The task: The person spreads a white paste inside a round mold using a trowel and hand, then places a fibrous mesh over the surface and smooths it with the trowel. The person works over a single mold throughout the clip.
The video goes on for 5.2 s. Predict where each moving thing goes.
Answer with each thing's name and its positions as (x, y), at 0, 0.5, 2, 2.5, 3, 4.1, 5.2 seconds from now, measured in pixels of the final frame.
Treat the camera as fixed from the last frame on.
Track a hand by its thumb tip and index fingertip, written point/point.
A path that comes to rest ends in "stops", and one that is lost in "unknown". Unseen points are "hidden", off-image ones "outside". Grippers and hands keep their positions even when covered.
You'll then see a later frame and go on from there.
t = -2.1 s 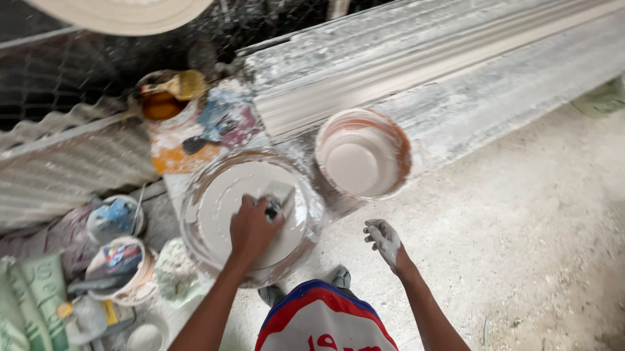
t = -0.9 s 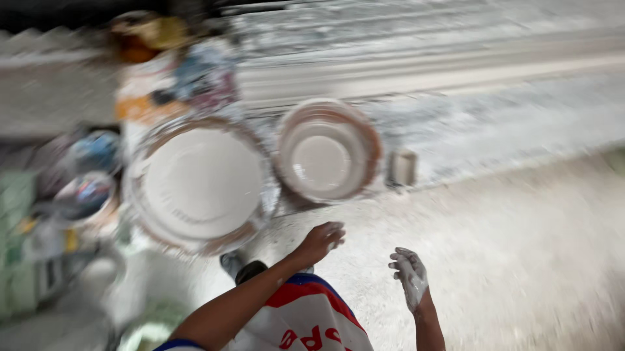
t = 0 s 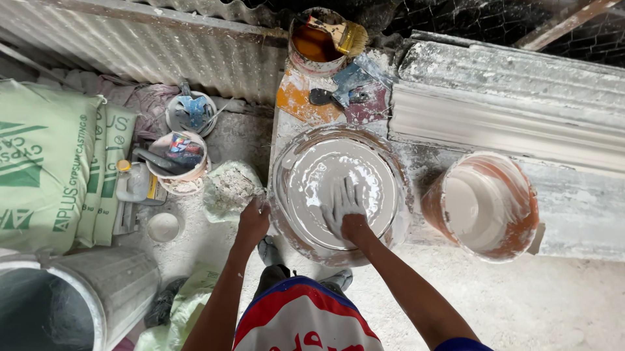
left hand: (267, 204)/(261, 203) (268, 198)/(270, 196) (274, 196)/(274, 201) (275, 195)/(275, 192) (275, 196)/(275, 193) (275, 201)/(274, 198) (276, 204)/(272, 200)
right hand: (324, 208)/(337, 183) (297, 207)/(306, 181) (354, 170)/(373, 153) (370, 189)/(392, 173) (356, 219)/(382, 203) (372, 226)/(391, 207) (334, 260)/(324, 235)

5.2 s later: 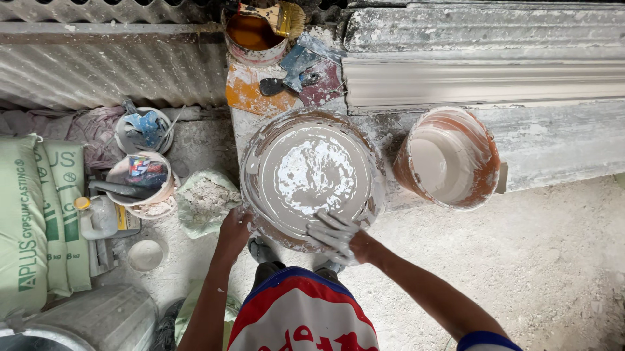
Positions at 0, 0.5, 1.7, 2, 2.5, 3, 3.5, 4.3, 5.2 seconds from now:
right hand: (322, 254)/(307, 231) (324, 252)/(315, 229) (365, 208)/(378, 184) (334, 189)/(345, 166) (325, 167)/(336, 142) (325, 155)/(336, 133) (307, 131)/(326, 110) (330, 143)/(345, 121) (272, 96)/(285, 72)

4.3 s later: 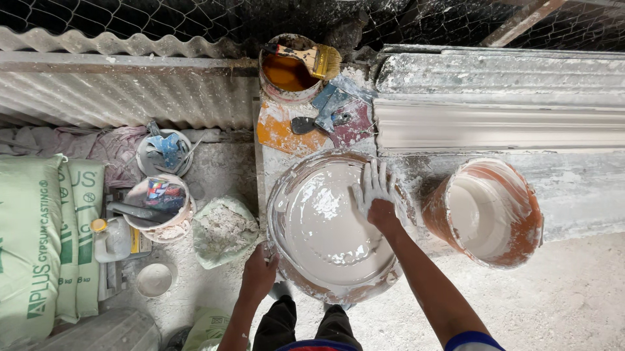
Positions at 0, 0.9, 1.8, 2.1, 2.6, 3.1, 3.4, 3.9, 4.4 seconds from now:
left hand: (278, 255)/(266, 243) (277, 255)/(268, 247) (272, 253)/(266, 247) (269, 253)/(263, 246) (267, 254)/(267, 241) (263, 257)/(267, 243) (264, 254)/(267, 239) (266, 250)/(266, 239) (269, 247)/(267, 238)
right hand: (356, 185)/(371, 163) (299, 137)/(314, 112) (338, 141)/(348, 125) (258, 161)/(267, 133) (264, 250)/(260, 218) (242, 238)/(253, 203) (255, 276)/(254, 238) (354, 283)/(348, 260) (373, 230)/(397, 214)

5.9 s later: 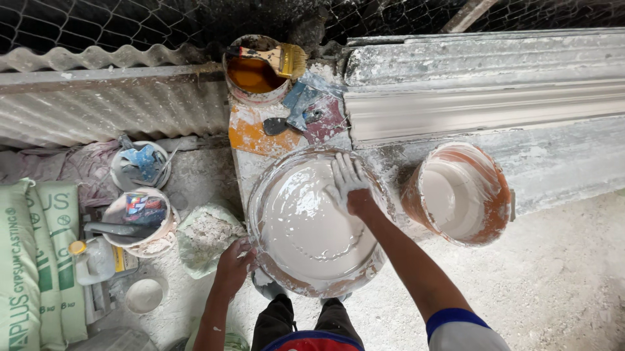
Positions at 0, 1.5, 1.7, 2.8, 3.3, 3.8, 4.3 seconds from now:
left hand: (253, 249)/(251, 238) (238, 301)/(224, 291) outside outside outside outside outside
right hand: (326, 185)/(335, 159) (353, 214)/(343, 228) (341, 180)/(333, 193) outside outside (17, 328)/(7, 331) (4, 343)/outside

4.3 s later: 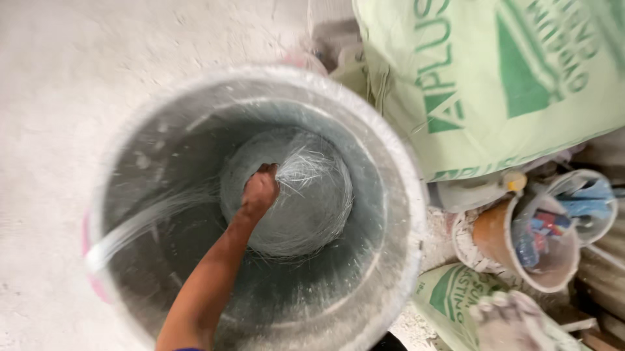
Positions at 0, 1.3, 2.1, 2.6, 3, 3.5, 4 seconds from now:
bundle of white fiberglass strands: (298, 168) (272, 201) (292, 273) outside outside outside outside
left hand: (272, 179)/(275, 165) (281, 213)/(268, 186) (279, 279)/(302, 262) outside outside outside outside
right hand: (517, 322)/(511, 306) (514, 295)/(508, 282) outside/(322, 293) outside outside outside outside

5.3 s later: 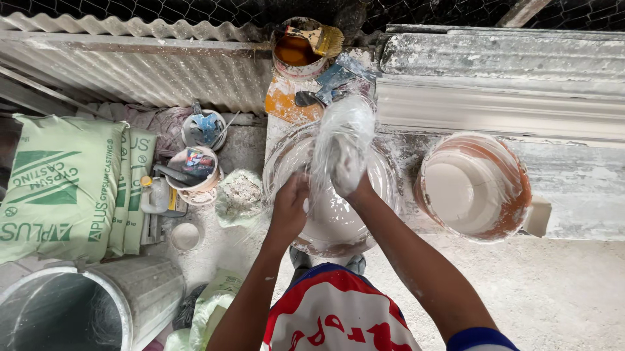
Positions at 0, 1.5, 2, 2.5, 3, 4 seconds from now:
bundle of white fiberglass strands: (346, 132) (403, 126) (493, 118) (501, 99) (405, 136) (406, 122)
left hand: (305, 186)/(308, 170) (350, 162)/(362, 154) (323, 137)/(310, 134) (344, 138)/(344, 141) (363, 169)/(367, 172) (340, 177)/(338, 167)
right hand: (357, 145)/(337, 131) (409, 129)/(386, 118) (511, 100)/(489, 86) (499, 92)/(493, 77) (418, 125)/(438, 111) (411, 126)/(434, 112)

